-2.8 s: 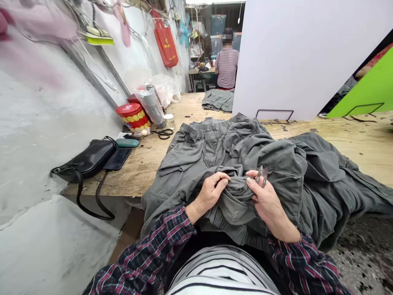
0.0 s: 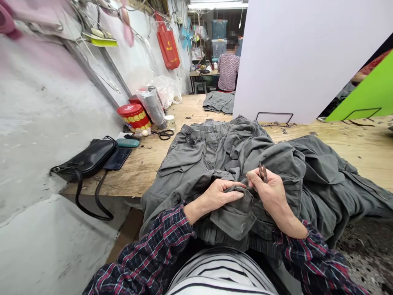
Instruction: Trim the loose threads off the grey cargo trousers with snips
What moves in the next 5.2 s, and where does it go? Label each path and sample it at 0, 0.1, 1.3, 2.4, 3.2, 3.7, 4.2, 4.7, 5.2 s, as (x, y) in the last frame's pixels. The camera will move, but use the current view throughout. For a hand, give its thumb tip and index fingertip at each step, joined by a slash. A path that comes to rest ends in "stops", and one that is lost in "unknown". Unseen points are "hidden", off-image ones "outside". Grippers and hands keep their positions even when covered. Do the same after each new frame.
metal thread snips: (263, 174) (258, 173) (247, 194) (256, 190) (251, 187) (249, 188) (248, 189) (247, 188) (243, 211)
left hand: (245, 195)/(247, 192) (245, 194)/(248, 195) (246, 199)/(247, 195) (237, 187)/(237, 191) (216, 181)/(219, 187) (221, 186)/(223, 192) (224, 190)/(226, 193) (228, 201)/(228, 207) (229, 202)/(231, 206)
right hand: (246, 172)/(249, 181) (246, 170)/(249, 179) (250, 194)/(259, 208) (245, 186)/(244, 190) (238, 187)/(240, 185) (236, 188)/(238, 187) (235, 190)/(238, 189) (235, 189)/(238, 189) (242, 202)/(238, 220)

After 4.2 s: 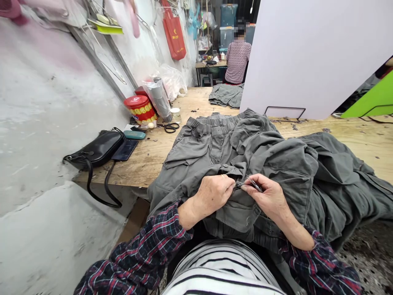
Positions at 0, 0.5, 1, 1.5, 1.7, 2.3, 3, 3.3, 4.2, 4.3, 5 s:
metal thread snips: (256, 186) (255, 185) (250, 208) (251, 197) (251, 192) (253, 185) (252, 188) (240, 204) (258, 217) (266, 213) (258, 249)
left hand: (232, 185)/(233, 189) (236, 197)/(235, 203) (236, 198)/(238, 202) (220, 182)/(222, 185) (227, 184)/(226, 182) (226, 183)/(226, 181) (225, 176)/(222, 178) (226, 178)/(223, 181) (168, 195)/(164, 198) (154, 206)/(150, 210) outside
right hand: (243, 186)/(245, 186) (243, 185)/(246, 185) (250, 199)/(245, 217) (246, 184)/(245, 201) (247, 179)/(244, 197) (252, 173)/(247, 189) (250, 176)/(245, 192) (237, 191)/(233, 207) (253, 204)/(250, 223) (261, 201)/(256, 215) (249, 233)/(252, 251)

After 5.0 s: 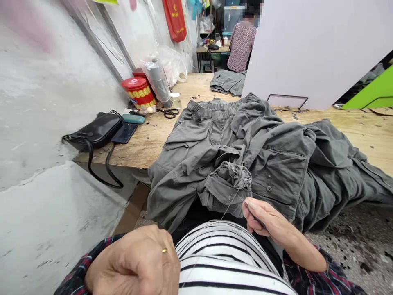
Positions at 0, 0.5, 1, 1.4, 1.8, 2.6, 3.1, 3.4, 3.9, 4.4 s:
metal thread snips: (254, 216) (260, 210) (246, 180) (253, 179) (241, 188) (242, 205) (248, 207) (226, 219) (241, 199) (247, 188)
left hand: outside (193, 239)/(193, 237) (223, 180)/(224, 177) (228, 180)/(229, 181) (234, 185)/(235, 185) (227, 191)/(232, 194) (219, 207)/(222, 211) (222, 198)/(228, 193) (222, 193)/(224, 188) (215, 185)/(219, 179)
right hand: (247, 201)/(249, 218) (255, 197)/(249, 210) (234, 180)/(233, 179) (240, 179)/(240, 176) (235, 184)/(233, 183) (238, 203)/(235, 199) (244, 202)/(238, 199) (235, 211)/(222, 204) (242, 196)/(231, 186) (248, 188)/(240, 178)

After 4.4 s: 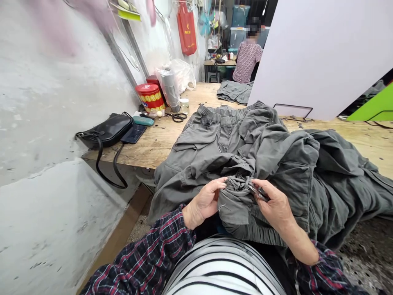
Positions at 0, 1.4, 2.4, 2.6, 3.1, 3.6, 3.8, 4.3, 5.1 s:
grey cargo trousers: (269, 167) (272, 166) (271, 165) (272, 165) (274, 165) (284, 173) (282, 173) (288, 171) (284, 175)
metal thread snips: (259, 192) (257, 175) (244, 189) (243, 188) (292, 188) (273, 203) (270, 201) (295, 196) (274, 198)
left hand: (227, 186)/(230, 180) (242, 185)/(246, 184) (242, 186)/(242, 186) (242, 186)/(243, 187) (241, 190)/(241, 193) (249, 197)/(254, 182) (244, 192)/(253, 188) (239, 196)/(247, 199) (243, 190)/(242, 191)
right hand: (259, 192)/(251, 180) (247, 176)/(244, 180) (247, 190)/(254, 204) (246, 190)/(253, 204) (293, 176)/(281, 189) (256, 205)/(260, 190) (257, 204)/(259, 191) (280, 198)/(281, 206) (259, 196)/(258, 196)

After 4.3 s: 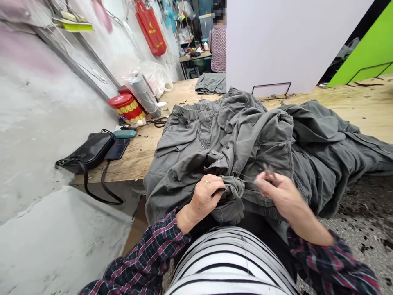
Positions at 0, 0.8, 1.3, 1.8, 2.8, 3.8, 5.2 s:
metal thread snips: (270, 175) (252, 181) (244, 191) (246, 189) (235, 190) (238, 179) (234, 179)
left hand: (220, 188)/(226, 188) (221, 181)/(221, 182) (211, 181)/(211, 181) (227, 202)/(219, 190) (219, 193)/(217, 185) (218, 189)/(224, 192) (213, 180)/(214, 181)
right hand: (255, 181)/(259, 188) (238, 183)/(239, 183) (232, 192)/(234, 187) (235, 192)/(235, 190) (224, 188)/(224, 187) (227, 179)/(229, 184) (232, 184)/(234, 181)

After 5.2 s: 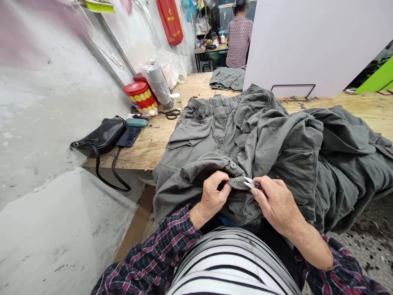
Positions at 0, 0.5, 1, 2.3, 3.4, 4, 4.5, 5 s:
metal thread snips: (252, 184) (244, 186) (246, 189) (261, 172) (265, 175) (262, 187) (249, 181) (245, 183)
left hand: (230, 182)/(231, 183) (229, 185)/(231, 185) (231, 193)/(237, 196) (237, 176)/(240, 169) (245, 189)/(254, 176) (251, 181)/(250, 179) (249, 183)/(246, 181) (243, 188)/(242, 187)
right hand: (250, 189)/(251, 185) (249, 190)/(248, 185) (252, 193)/(254, 196) (246, 178)/(243, 177) (249, 174)/(251, 181) (264, 180)/(264, 193) (254, 182)/(258, 192) (249, 182)/(257, 192)

